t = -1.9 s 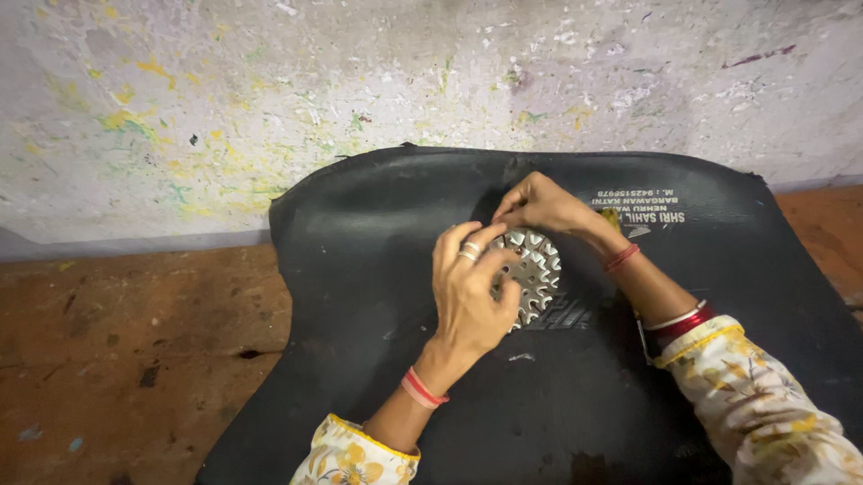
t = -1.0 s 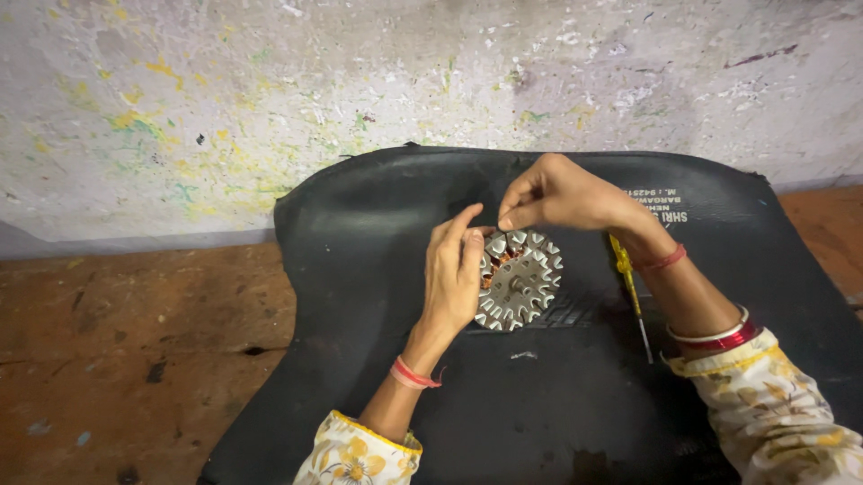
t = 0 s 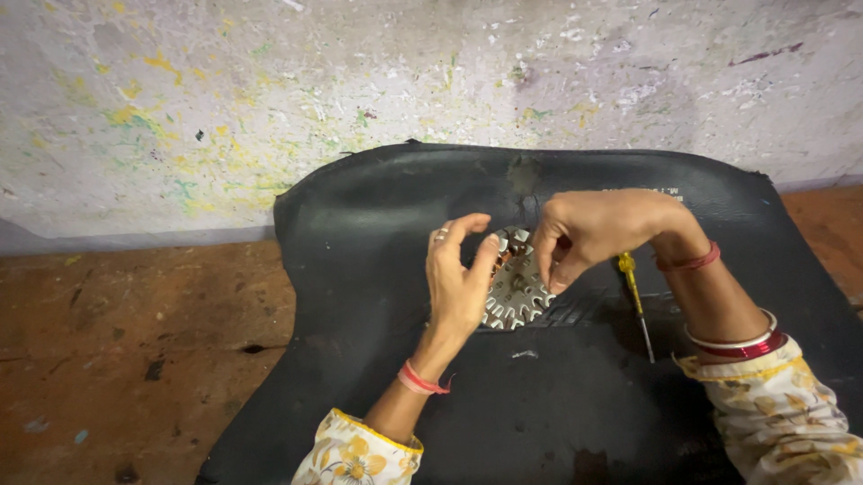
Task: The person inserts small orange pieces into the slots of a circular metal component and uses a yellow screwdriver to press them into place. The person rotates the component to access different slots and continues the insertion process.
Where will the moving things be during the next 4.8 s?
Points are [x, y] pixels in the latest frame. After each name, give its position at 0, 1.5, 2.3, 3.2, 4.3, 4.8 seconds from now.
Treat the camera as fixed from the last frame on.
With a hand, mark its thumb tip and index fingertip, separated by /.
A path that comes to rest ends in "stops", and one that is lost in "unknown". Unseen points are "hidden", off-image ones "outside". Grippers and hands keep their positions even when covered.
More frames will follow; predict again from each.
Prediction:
left hand: [491, 241]/[485, 223] [524, 291]/[526, 271] [490, 234]/[485, 200] [485, 227]/[496, 223] [518, 287]/[520, 276] [519, 289]/[525, 266]
right hand: [556, 295]/[548, 289] [518, 218]/[515, 213] [497, 227]/[493, 222] [538, 256]/[524, 249] [564, 268]/[549, 263] [530, 218]/[523, 209]

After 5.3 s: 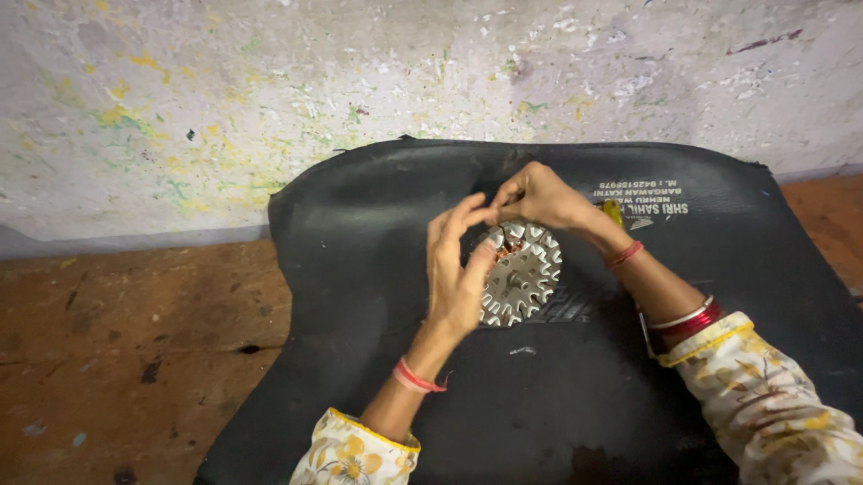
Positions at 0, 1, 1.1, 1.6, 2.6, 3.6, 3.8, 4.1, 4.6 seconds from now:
left hand: [489, 246]/[479, 201] [471, 225]/[478, 207] [471, 223]/[482, 208] [476, 228]/[492, 220] [478, 230]/[498, 236] [476, 213]/[509, 208] [476, 201]/[514, 200] [494, 209]/[520, 211] [498, 221]/[505, 225]
right hand: [491, 219]/[492, 214] [517, 230]/[515, 221] [522, 229]/[522, 220] [532, 260]/[515, 252] [525, 215]/[516, 211] [496, 180]/[498, 181] [508, 166]/[511, 171] [511, 175]/[514, 176] [510, 203]/[511, 197]

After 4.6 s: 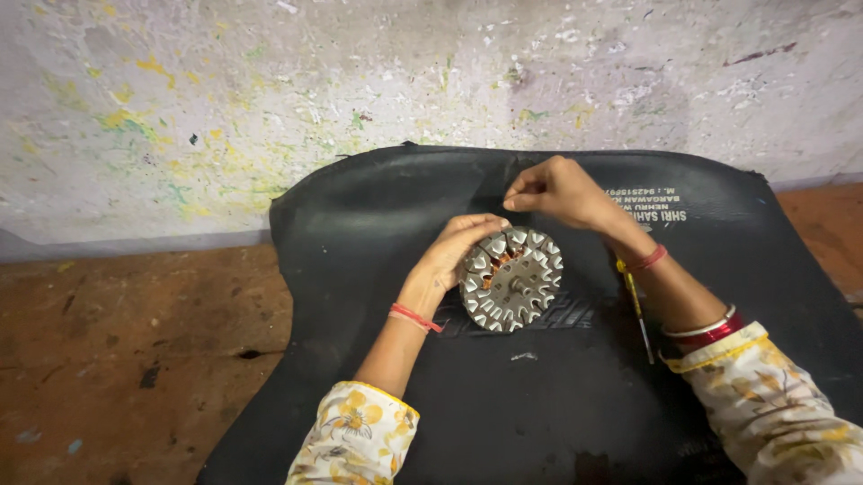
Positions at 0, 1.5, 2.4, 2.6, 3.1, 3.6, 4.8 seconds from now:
left hand: [500, 223]/[507, 227] [488, 228]/[496, 233] [515, 255]/[481, 218] [514, 258]/[487, 222] [513, 255]/[498, 230] [516, 256]/[500, 231] [499, 215]/[507, 219]
right hand: [512, 206]/[513, 201] [529, 246]/[513, 232] [558, 278]/[540, 271] [540, 227]/[533, 217] [529, 219]/[521, 214] [524, 218]/[521, 214] [524, 209]/[526, 206]

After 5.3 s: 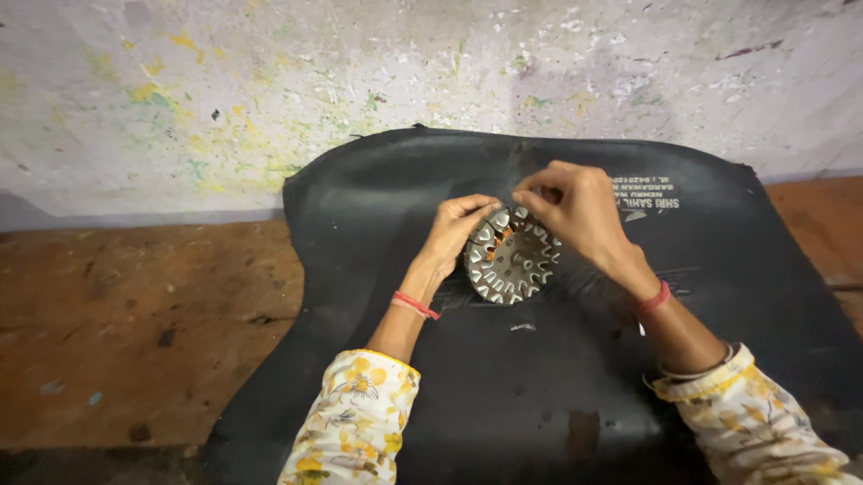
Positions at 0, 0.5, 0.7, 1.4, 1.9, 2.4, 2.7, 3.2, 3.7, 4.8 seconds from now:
circular slotted metal stator: [511, 256] [506, 256] [507, 254] [507, 241] [503, 243] [500, 239] [497, 235] [500, 245] [501, 246] [512, 240]
left hand: [495, 208]/[502, 207] [491, 212]/[500, 213] [485, 194]/[500, 210] [566, 280]/[546, 279] [580, 299]/[566, 295] [570, 260]/[573, 243] [560, 245]/[563, 232] [573, 298]/[580, 284] [580, 303]/[583, 297] [523, 244]/[523, 222]
right hand: [520, 196]/[524, 187] [522, 233]/[518, 225] [529, 253]/[524, 244] [674, 312]/[670, 309] [779, 377]/[787, 385] unknown

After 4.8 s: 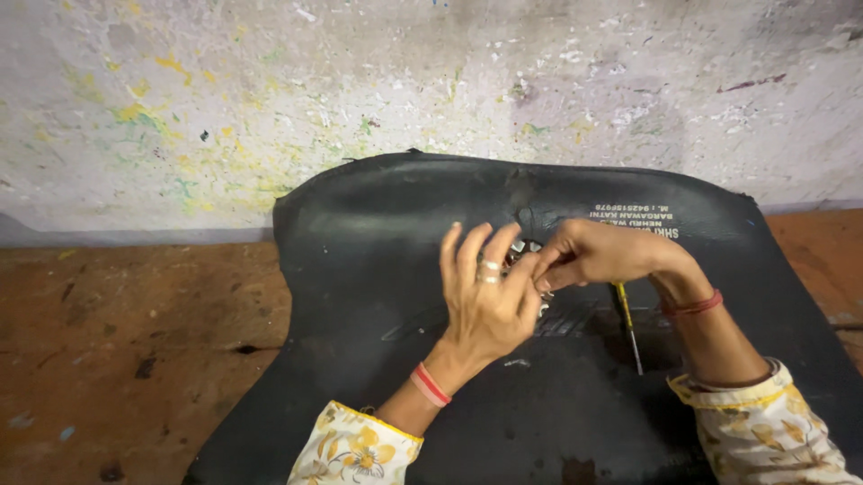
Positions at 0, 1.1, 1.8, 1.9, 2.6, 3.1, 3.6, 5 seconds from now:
left hand: [530, 284]/[531, 261] [530, 290]/[525, 271] [480, 237]/[476, 199] [476, 232]/[480, 201] [494, 242]/[499, 236] [485, 235]/[495, 238] [520, 264]/[509, 247] [517, 260]/[509, 243]
right hand: [543, 288]/[535, 287] [523, 235]/[517, 226] [493, 226]/[495, 222] [494, 222]/[495, 219] [524, 244]/[518, 233] [540, 279]/[526, 269] [562, 307]/[545, 300] [509, 237]/[506, 232]

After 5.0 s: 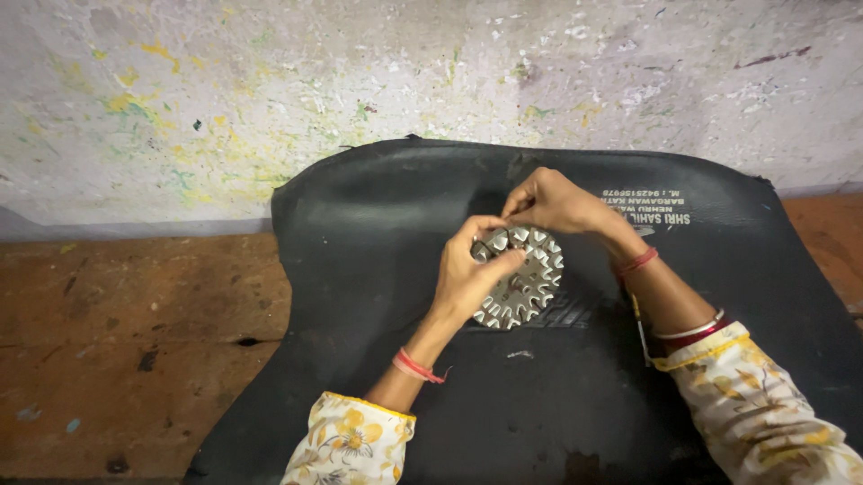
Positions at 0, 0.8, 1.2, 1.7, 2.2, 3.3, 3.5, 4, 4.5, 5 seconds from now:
circular slotted metal stator: [516, 278] [512, 275] [513, 274] [508, 277] [508, 278] [506, 260] stops
yellow screwdriver: [630, 288] [630, 288] [630, 288] [630, 288] [630, 288] [630, 288] [619, 271] [630, 141] [597, 148] [601, 158]
left hand: [512, 248]/[506, 231] [434, 205]/[476, 209] [482, 218]/[498, 213] [487, 224]/[497, 225] [490, 227]/[503, 234] [528, 280]/[531, 264] [541, 296]/[539, 288] [532, 293]/[532, 281] [528, 294]/[530, 285] [526, 297]/[527, 289]
right hand: [506, 225]/[503, 220] [524, 222]/[517, 213] [516, 206]/[513, 201] [520, 224]/[514, 216] [553, 281]/[537, 274] [602, 225]/[639, 227] [607, 251]/[637, 256] [639, 126]/[631, 133] [605, 145]/[603, 146] [623, 154]/[616, 141]

